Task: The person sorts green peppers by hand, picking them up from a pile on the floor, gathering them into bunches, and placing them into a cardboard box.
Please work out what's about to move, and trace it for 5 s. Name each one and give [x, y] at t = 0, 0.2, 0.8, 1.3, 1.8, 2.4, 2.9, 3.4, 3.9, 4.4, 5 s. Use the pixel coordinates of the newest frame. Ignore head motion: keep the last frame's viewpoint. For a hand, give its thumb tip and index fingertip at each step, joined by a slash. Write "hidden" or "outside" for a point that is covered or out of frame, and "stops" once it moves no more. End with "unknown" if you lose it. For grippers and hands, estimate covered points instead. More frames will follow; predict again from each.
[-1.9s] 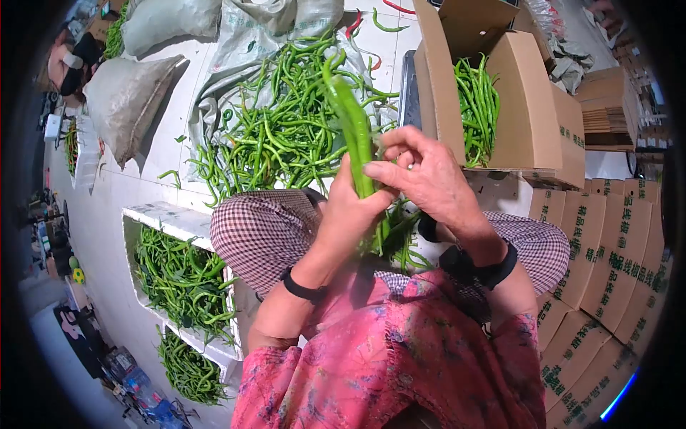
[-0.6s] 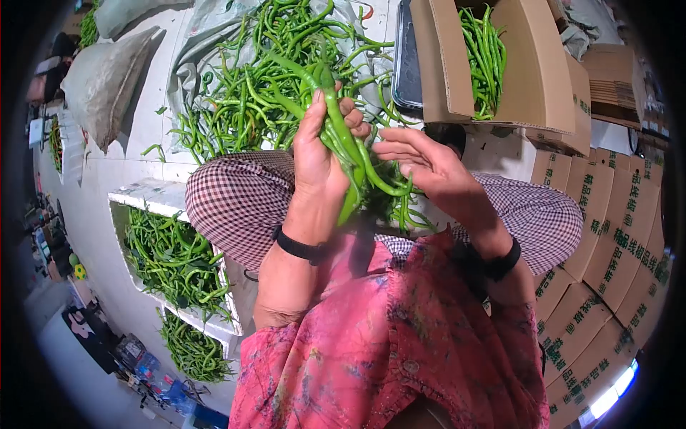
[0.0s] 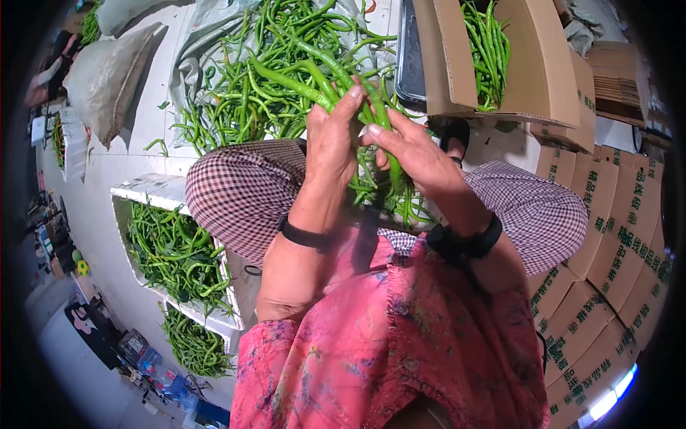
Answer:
bunch of green peppers: [348, 107] [354, 109] [317, 114] [353, 103] [373, 104] [381, 104] [384, 111] [399, 100] [401, 102] [412, 86] [444, 78]
left hand: [357, 88]/[361, 82] [361, 92]/[363, 88] [309, 80]/[325, 73] [372, 100]/[364, 93] [388, 118]/[381, 115] [339, 103]/[334, 92] [364, 108]/[366, 96] [388, 142]/[366, 84] [367, 111]/[365, 94] [383, 123]/[374, 97] [388, 134]/[378, 100]
right hand: [370, 133]/[364, 118] [386, 120]/[368, 125] [411, 91]/[383, 91] [379, 109]/[370, 97] [394, 77]/[378, 66] [408, 69]/[384, 65] [390, 78]/[384, 70] [384, 88]/[380, 75] [398, 83]/[383, 71] [423, 65]/[385, 53] [471, 70]/[427, 37]

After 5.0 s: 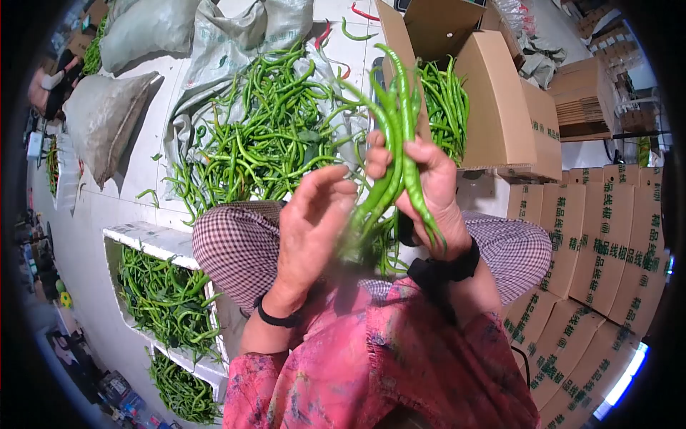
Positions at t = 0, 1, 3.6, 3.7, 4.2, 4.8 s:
bunch of green peppers: [397, 150] [551, 77] [435, 90] [435, 90] hidden hidden
left hand: [350, 202]/[343, 175] [230, 225]/[244, 197] [274, 197]/[271, 195] [253, 199]/[254, 198] [250, 168]/[236, 168] [255, 141]/[239, 161]
right hand: [412, 145]/[380, 120] [561, 51]/[534, 33] [461, 58]/[459, 61] [454, 56]/[447, 60] [319, 195]/[320, 191] [305, 168]/[304, 167]

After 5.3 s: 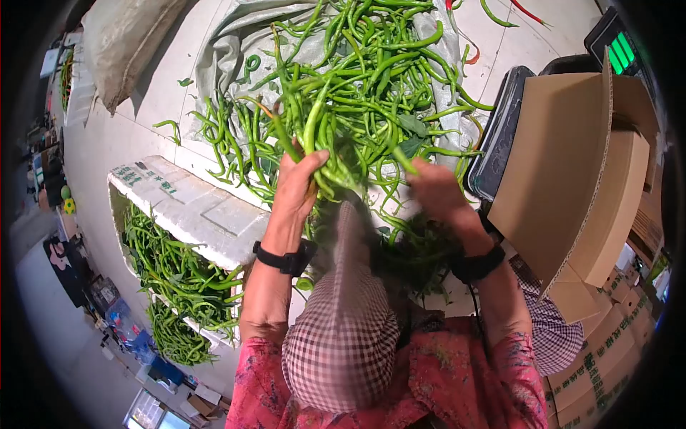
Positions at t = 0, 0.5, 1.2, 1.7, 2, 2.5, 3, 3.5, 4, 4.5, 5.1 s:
bunch of green peppers: [311, 145] [377, 167] [232, 423] outside outside [413, 357] [344, 364] [383, 341] [456, 332] [429, 320] [430, 343]
small bunch of green peppers: [407, 163] [424, 170] [490, 212] [514, 248] [476, 290] [510, 235] [504, 286] [506, 317] [506, 315] [518, 296] [558, 316]
left hand: [327, 155]/[324, 136] [391, 216]/[391, 157] outside/[278, 294] outside outside/[489, 420] [447, 425]/[453, 345] [358, 390]/[370, 303] [412, 357]/[400, 284] [482, 344]/[485, 304] [464, 331]/[457, 280] [456, 356]/[465, 290]
right hand: [413, 178]/[415, 173] [421, 162]/[404, 143] [522, 220]/[503, 193] [551, 262]/[534, 243] [445, 387]/[448, 342] [496, 280]/[494, 254] [515, 311]/[501, 299] [514, 349]/[500, 346] [488, 362]/[488, 334] [533, 311]/[522, 286] [582, 335]/[578, 309]

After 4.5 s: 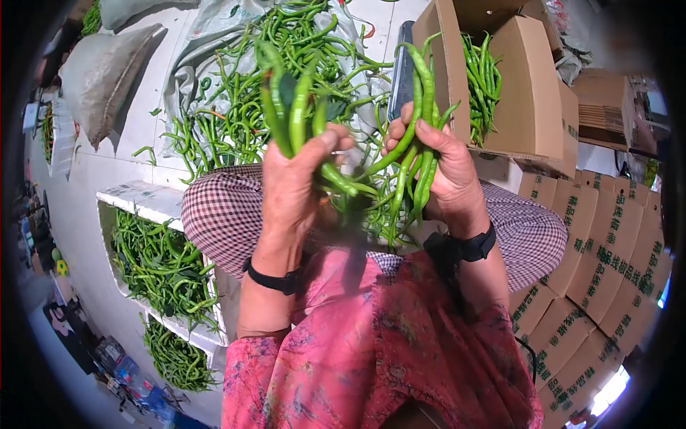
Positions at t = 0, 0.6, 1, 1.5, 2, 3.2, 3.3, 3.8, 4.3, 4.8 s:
bunch of green peppers: [302, 134] [303, 144] [321, 138] [337, 143] [336, 151] [326, 143] [328, 142] [357, 143] [335, 134] [371, 134]
small bunch of green peppers: [418, 139] [450, 116] [458, 109] [456, 50] [488, 87] [488, 87] hidden hidden hidden hidden
left hand: [333, 132]/[322, 111] [327, 144]/[325, 110] [349, 152]/[333, 108] [371, 161]/[351, 113] [368, 173]/[362, 113] [355, 144]/[346, 119] [359, 145]/[349, 120] [363, 139]/[368, 115] [333, 131]/[346, 117] [377, 149]/[378, 121]
right hand: [416, 121]/[397, 111] [466, 95]/[434, 76] [458, 105]/[440, 80] [433, 59]/[443, 41] [513, 68]/[515, 47] [407, 135]/[410, 131] [397, 132]/[399, 122] [372, 128]/[364, 132] [410, 209]/[419, 187] [393, 146]/[380, 142]

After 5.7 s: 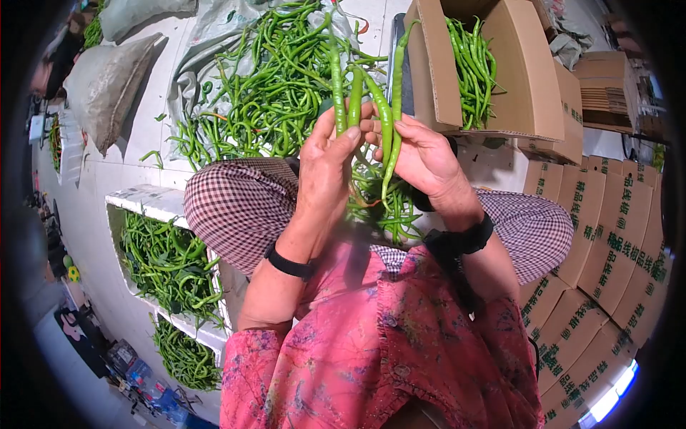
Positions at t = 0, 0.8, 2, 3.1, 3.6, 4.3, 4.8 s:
bunch of green peppers: [362, 116] [345, 112] [335, 153] [479, 66] stops
large bunch of green peppers: hidden hidden hidden hidden [270, 77] [304, 60] [289, 71]
left hand: [359, 129]/[356, 102] [368, 120]/[365, 103] [339, 123]/[341, 96] [183, 150]/[185, 145] [240, 139]/[236, 134] [301, 64]/[275, 51] [270, 78]/[263, 63]
right hand: [402, 119]/[371, 110] [374, 142]/[377, 103] [407, 160]/[374, 164] [537, 77]/[531, 64] [349, 125]/[349, 127] [330, 70]/[331, 74] [295, 55]/[296, 56]

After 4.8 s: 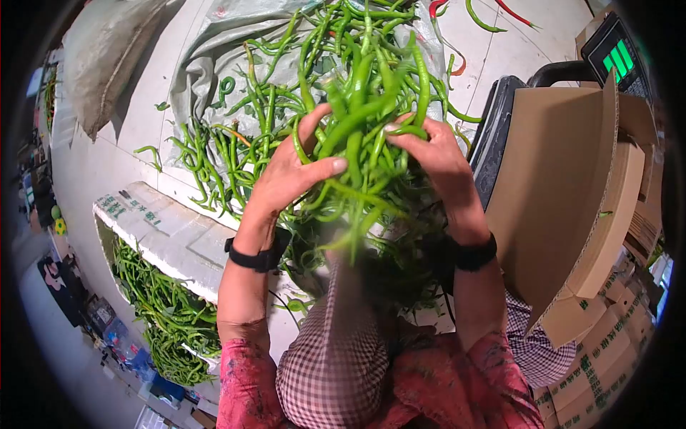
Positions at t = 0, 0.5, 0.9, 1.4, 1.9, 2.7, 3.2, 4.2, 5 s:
large bunch of green peppers: [364, 134] [354, 134] [351, 134] [353, 138] [301, 128] [210, 342] [442, 361] [427, 330] [439, 306]
left hand: [343, 167]/[328, 111] [347, 154]/[323, 131] [355, 141]/[317, 112] [365, 153]/[338, 123] [304, 153]/[308, 137] unknown
right hand: [393, 136]/[388, 126] [381, 134]/[373, 126] [368, 149]/[365, 142] [374, 167]/[362, 152] [425, 136]/[438, 122] unknown

